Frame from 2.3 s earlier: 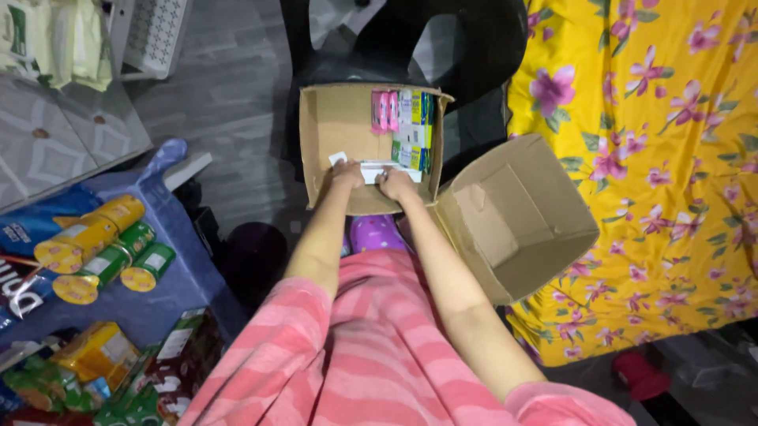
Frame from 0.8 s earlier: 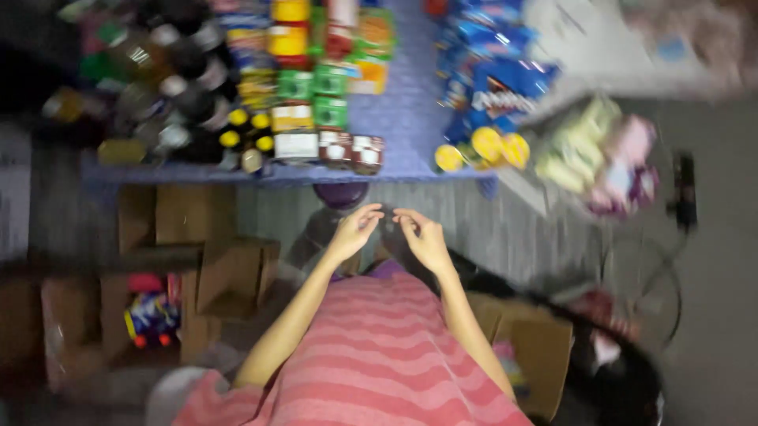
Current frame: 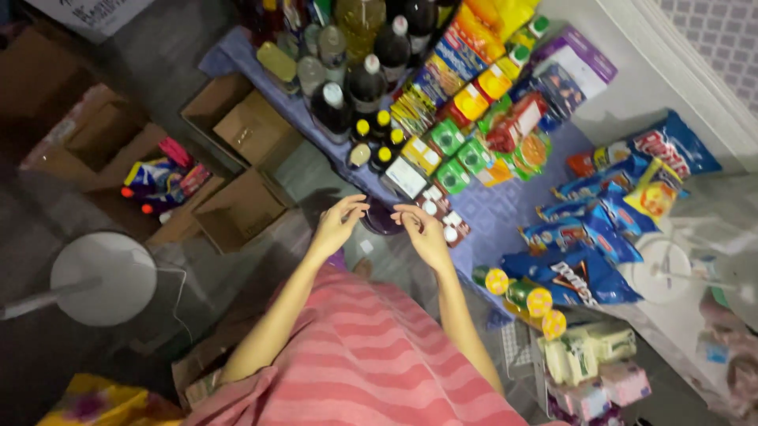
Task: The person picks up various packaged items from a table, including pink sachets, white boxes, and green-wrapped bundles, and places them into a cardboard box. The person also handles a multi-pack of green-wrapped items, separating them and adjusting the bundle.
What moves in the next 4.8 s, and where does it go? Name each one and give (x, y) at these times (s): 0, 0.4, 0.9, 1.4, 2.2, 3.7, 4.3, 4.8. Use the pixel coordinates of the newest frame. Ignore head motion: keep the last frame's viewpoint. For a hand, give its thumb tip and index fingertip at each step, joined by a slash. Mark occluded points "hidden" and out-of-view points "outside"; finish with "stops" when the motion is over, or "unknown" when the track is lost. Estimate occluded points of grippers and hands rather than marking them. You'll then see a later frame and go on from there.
pink sachet: hidden outside outside outside outside (396, 53) (422, 275) (442, 359)
pink sachet: hidden hidden hidden hidden hidden (417, 71) (443, 329) outside
left hand: (360, 209)/(362, 197) (329, 109)/(334, 99) (323, 44)/(327, 37) outside outside (397, 39)/(413, 28) (455, 281)/(456, 295) (481, 376)/(461, 405)
right hand: (404, 216)/(396, 209) (374, 121)/(368, 117) (379, 24)/(375, 17) outside outside (414, 72)/(428, 70) (436, 313)/(459, 322) outside/(445, 419)

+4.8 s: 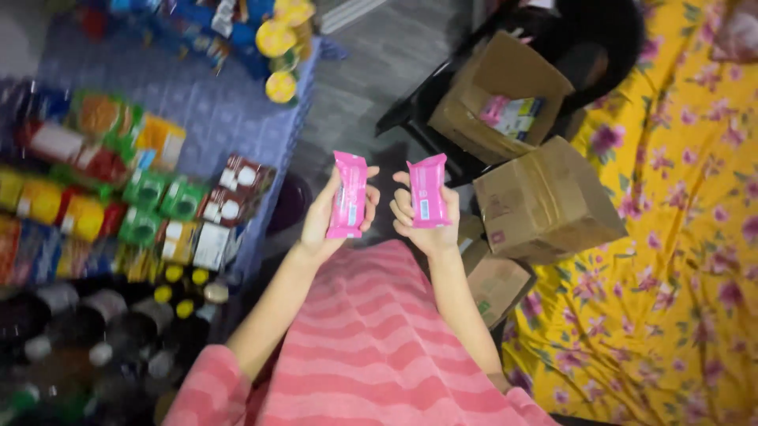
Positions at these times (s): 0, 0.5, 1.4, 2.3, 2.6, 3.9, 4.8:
pink sachet: (347, 195) (427, 142) (498, 99) (491, 120) (490, 122) (500, 105) (496, 123)
pink sachet: (428, 192) (458, 163) (494, 115) (488, 131) (488, 133) (495, 116) (493, 134)
left hand: (336, 170)/(377, 173) (435, 124)/(445, 119) (497, 91)/(505, 72) (492, 103)/(490, 102) (495, 105)/(491, 105) (513, 96)/(508, 89) (492, 122)/(495, 107)
right hand: (448, 188)/(400, 179) (465, 153)/(460, 134) (505, 91)/(510, 87) (490, 117)/(496, 126) (489, 115)/(496, 126) (512, 103)/(523, 93) (514, 104)/(515, 108)

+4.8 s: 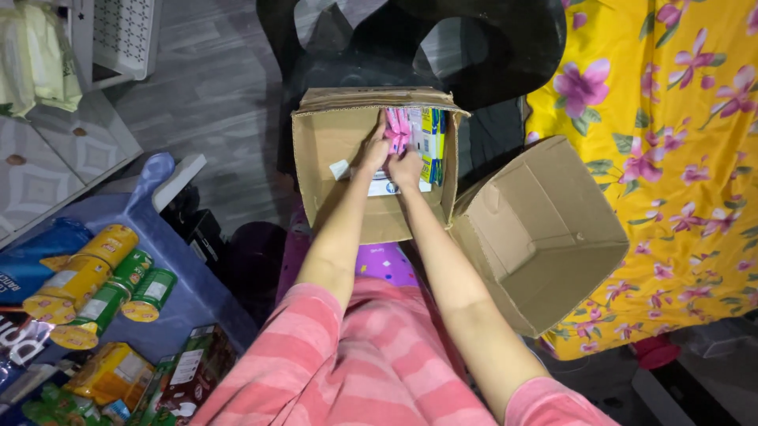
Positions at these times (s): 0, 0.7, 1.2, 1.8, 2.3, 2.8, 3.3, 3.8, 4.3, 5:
left hand: (388, 140)/(383, 105) (380, 136)/(368, 111) (369, 196)/(354, 173) (212, 379)/(197, 358) outside outside outside outside outside outside
right hand: (393, 143)/(401, 136) (396, 150)/(405, 131) (384, 203)/(384, 180) (205, 380)/(190, 372) outside outside outside outside outside outside

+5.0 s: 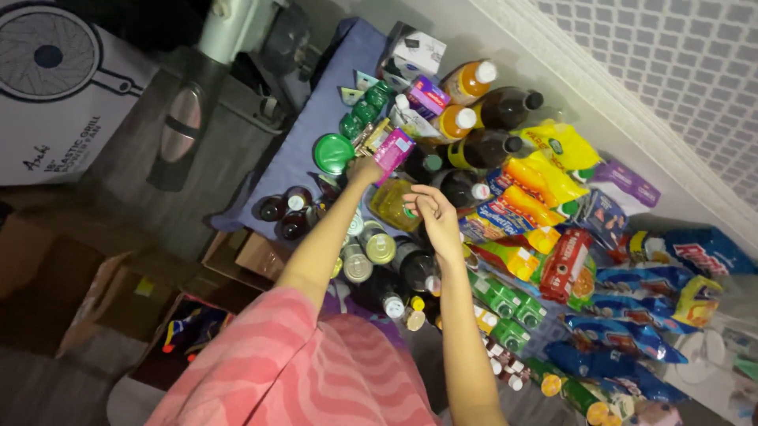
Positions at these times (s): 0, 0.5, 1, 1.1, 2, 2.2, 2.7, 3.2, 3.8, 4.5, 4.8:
green Irish Spring soap multi-pack: (365, 109) (365, 109) (365, 109) (365, 109) (371, 108) (361, 117) (381, 174) (492, 307) outside outside outside
magenta box: (391, 154) (348, 158) (335, 148) (333, 154) (336, 156) (336, 155) (321, 145) stops
left hand: (385, 168)/(376, 162) (328, 156)/(332, 152) (314, 131)/(319, 122) (315, 139)/(318, 131) (325, 132)/(323, 118) (323, 129)/(326, 120) (347, 141)/(377, 152) (505, 319)/(505, 286) outside outside outside
right hand: (420, 199)/(413, 189) (401, 173)/(396, 166) (360, 115)/(354, 102) (351, 114)/(348, 93) (360, 115)/(369, 97) (362, 118)/(372, 103) (414, 213)/(415, 189) (512, 355)/(516, 327) outside outside outside

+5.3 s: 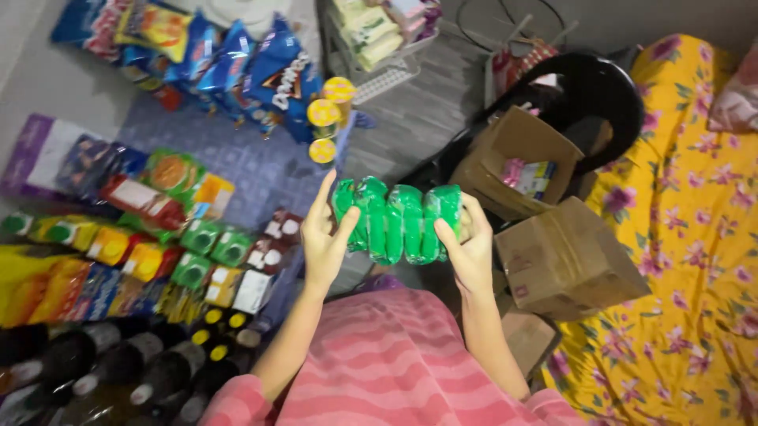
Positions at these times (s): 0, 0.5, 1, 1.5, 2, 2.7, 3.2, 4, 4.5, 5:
green Irish Spring soap multi-pack: (396, 221) (485, 206) (536, 211) (553, 185) (549, 101) (572, 70) (560, 80) (547, 67) (561, 65) (563, 69)
left hand: (358, 212)/(336, 175) (446, 186)/(440, 169) (495, 184)/(493, 169) (512, 146)/(525, 151) (532, 56)/(556, 63) (531, 58)/(555, 67) (536, 57)/(556, 68) (514, 31)/(546, 40) (528, 25)/(545, 39) (568, 46)/(560, 37)
right hand: (434, 223)/(445, 196) (544, 210)/(527, 187) (562, 237)/(589, 204) (600, 206)/(594, 185) (584, 126)/(564, 112) (582, 61)/(591, 40) (567, 74)/(574, 69) (587, 66)/(602, 43) (587, 74)/(588, 54) (580, 45)/(588, 24)

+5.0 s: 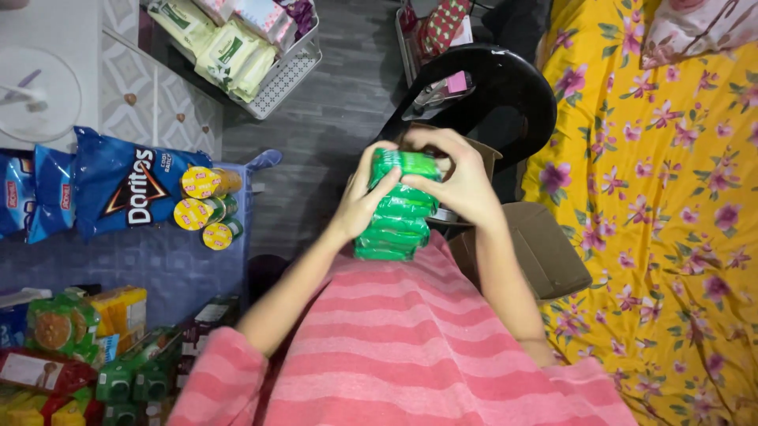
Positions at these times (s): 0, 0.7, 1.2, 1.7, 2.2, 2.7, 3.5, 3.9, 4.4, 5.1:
green Irish Spring soap multi-pack: (397, 204) (392, 174) (395, 167) (397, 175) (409, 202) (395, 234) (406, 235) (406, 238) stops
left hand: (398, 170)/(392, 145) (385, 168)/(360, 141) (387, 167)/(356, 140) (394, 181)/(363, 154) (381, 173)/(388, 150) (397, 220)/(394, 216) (395, 252)/(387, 246) (395, 250)/(389, 246) (394, 251)/(387, 248) (394, 251)/(384, 252)
right hand: (404, 182)/(412, 144) (393, 194)/(406, 190) (407, 184)/(423, 174) (402, 183)/(411, 183) (420, 204)/(426, 199) (407, 231)/(411, 228) (413, 250)/(404, 244) (406, 252)/(409, 247) (412, 251)/(415, 247) (410, 252)/(411, 253)

